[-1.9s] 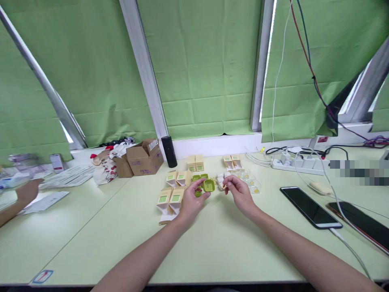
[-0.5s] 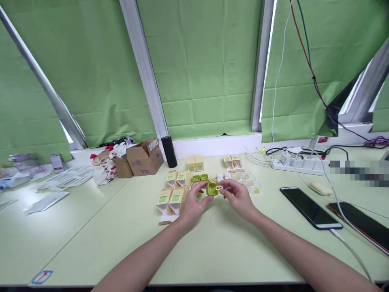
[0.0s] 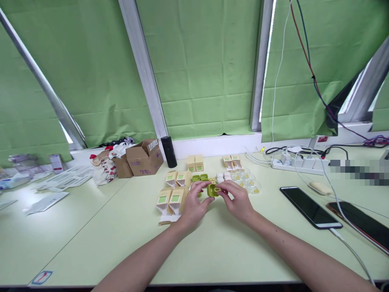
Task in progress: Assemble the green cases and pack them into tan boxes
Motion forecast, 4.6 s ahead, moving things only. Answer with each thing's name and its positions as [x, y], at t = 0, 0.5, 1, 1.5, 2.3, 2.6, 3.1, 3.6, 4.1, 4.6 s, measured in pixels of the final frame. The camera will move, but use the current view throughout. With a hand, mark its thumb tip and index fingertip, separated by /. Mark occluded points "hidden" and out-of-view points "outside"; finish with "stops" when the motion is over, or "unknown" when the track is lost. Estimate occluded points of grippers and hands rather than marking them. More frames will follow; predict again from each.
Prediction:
left hand: [212, 197]/[212, 184] [213, 199]/[213, 185] [214, 200]/[215, 187] [215, 201]/[215, 188] [213, 198]/[213, 184] [211, 194]/[211, 183] [211, 192]/[211, 194] stops
right hand: [220, 191]/[214, 188] [220, 190]/[215, 191] [220, 191]/[216, 194] [219, 192]/[216, 197] [220, 198]/[211, 184] [222, 195]/[214, 181] [221, 196]/[215, 184] stops

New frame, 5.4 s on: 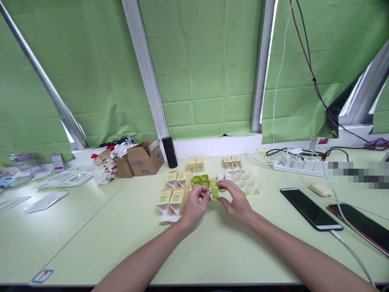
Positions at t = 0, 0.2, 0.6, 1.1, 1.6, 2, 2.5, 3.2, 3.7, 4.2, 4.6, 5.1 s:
left hand: [212, 191]/[210, 195] [211, 191]/[210, 195] [211, 191]/[209, 195] [209, 191]/[208, 195] [210, 191]/[208, 195] [204, 188]/[204, 191] [213, 198]/[213, 183] [212, 197]/[213, 185] [211, 196]/[213, 184] stops

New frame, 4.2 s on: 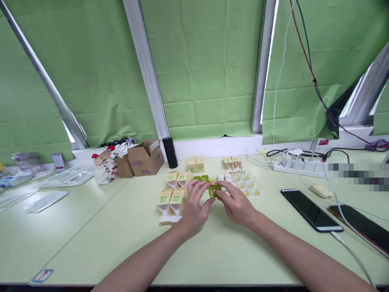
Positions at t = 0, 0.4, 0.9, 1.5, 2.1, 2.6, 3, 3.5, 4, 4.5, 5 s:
green case shell: [215, 191] [215, 191] [216, 189] [217, 187] [214, 193] [211, 187] [209, 186] stops
small yellow ring loop: hidden hidden hidden [217, 193] [212, 194] [204, 189] hidden hidden hidden hidden hidden
white rounded insert: [228, 177] [228, 177] [228, 177] [228, 177] [228, 177] [228, 177] [228, 177] [229, 178] [230, 178] [222, 185] [221, 186]
left hand: [212, 197]/[213, 185] [212, 197]/[213, 185] [213, 196]/[212, 182] [210, 196]/[212, 183] [213, 199]/[215, 187] [212, 195]/[208, 182] [212, 194]/[206, 180] stops
right hand: [222, 197]/[212, 193] [222, 196]/[213, 193] [222, 195]/[213, 189] [224, 187]/[221, 189] [222, 186]/[219, 195] [233, 180]/[230, 179] [237, 188]/[230, 182] [236, 186]/[231, 186] [232, 177]/[232, 175] [225, 184]/[223, 187] [222, 188]/[222, 183]

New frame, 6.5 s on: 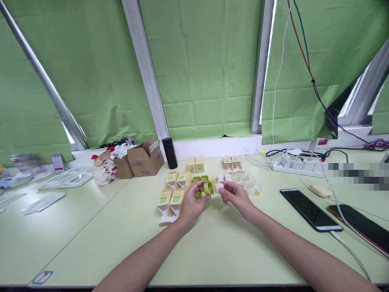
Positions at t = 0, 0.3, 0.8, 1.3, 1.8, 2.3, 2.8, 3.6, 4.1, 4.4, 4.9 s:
white rounded insert: [219, 187] [218, 190] [218, 191] [218, 192] [219, 190] [215, 190] [215, 193] stops
left hand: [210, 196]/[207, 182] [212, 198]/[210, 184] [214, 201]/[212, 186] [216, 202]/[213, 188] [214, 197]/[213, 182] [213, 195]/[211, 181] [213, 192]/[214, 183] [217, 192]/[215, 185] stops
right hand: [219, 188]/[217, 187] [217, 190]/[216, 190] [217, 191]/[214, 193] [216, 192]/[215, 195] [217, 190]/[216, 186] [216, 194]/[217, 190] [216, 199]/[212, 186] [217, 196]/[209, 187] [217, 197]/[210, 187] [218, 197]/[211, 186] [219, 197]/[210, 190]

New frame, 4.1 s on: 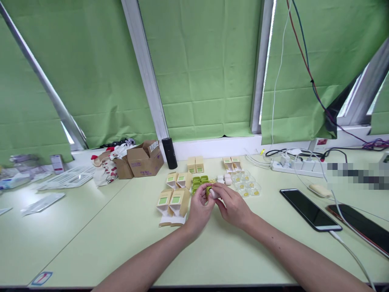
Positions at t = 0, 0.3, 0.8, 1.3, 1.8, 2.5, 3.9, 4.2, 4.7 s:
small yellow ring loop: hidden hidden hidden hidden hidden hidden [215, 195] [213, 196] [208, 187]
white rounded insert: [213, 194] [216, 194] [214, 195] [214, 194] [214, 194] [214, 193] [221, 189] [220, 192] [216, 191]
right hand: [217, 197]/[210, 187] [218, 198]/[211, 186] [219, 197]/[210, 191] [218, 197]/[211, 191] [218, 197]/[211, 191] [218, 198]/[212, 185] [220, 186]/[214, 182] [221, 186]/[214, 191] [222, 188]/[218, 197]

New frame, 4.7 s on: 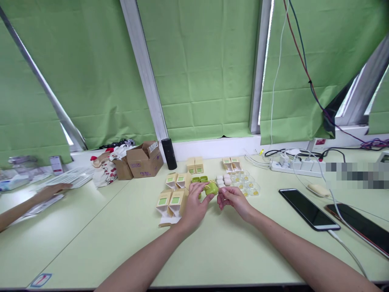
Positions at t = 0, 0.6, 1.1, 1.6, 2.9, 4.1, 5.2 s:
green case shell: [211, 188] [208, 186] [206, 185] [205, 185] [202, 184] [207, 186] [210, 189]
small yellow ring loop: [207, 187] [204, 184] [202, 183] [200, 182] [198, 182] [202, 184] [207, 186]
white rounded insert: [216, 191] [212, 190] [210, 190] [209, 189] [207, 188] [211, 190] [213, 193]
clear plastic cover with yellow dot: hidden [240, 187] [228, 199] [220, 203] [217, 191] [214, 194] [214, 197]
left hand: [213, 193]/[211, 184] [210, 185]/[209, 187] [209, 185]/[208, 187] [206, 183]/[207, 186] [203, 182]/[205, 188] [208, 186]/[208, 189] [213, 190]/[212, 191]
right hand: [221, 188]/[218, 198] [244, 178]/[241, 180] [238, 201]/[234, 204] [227, 210]/[221, 193] [220, 197]/[218, 186] [217, 199]/[214, 189] [216, 203]/[214, 189]

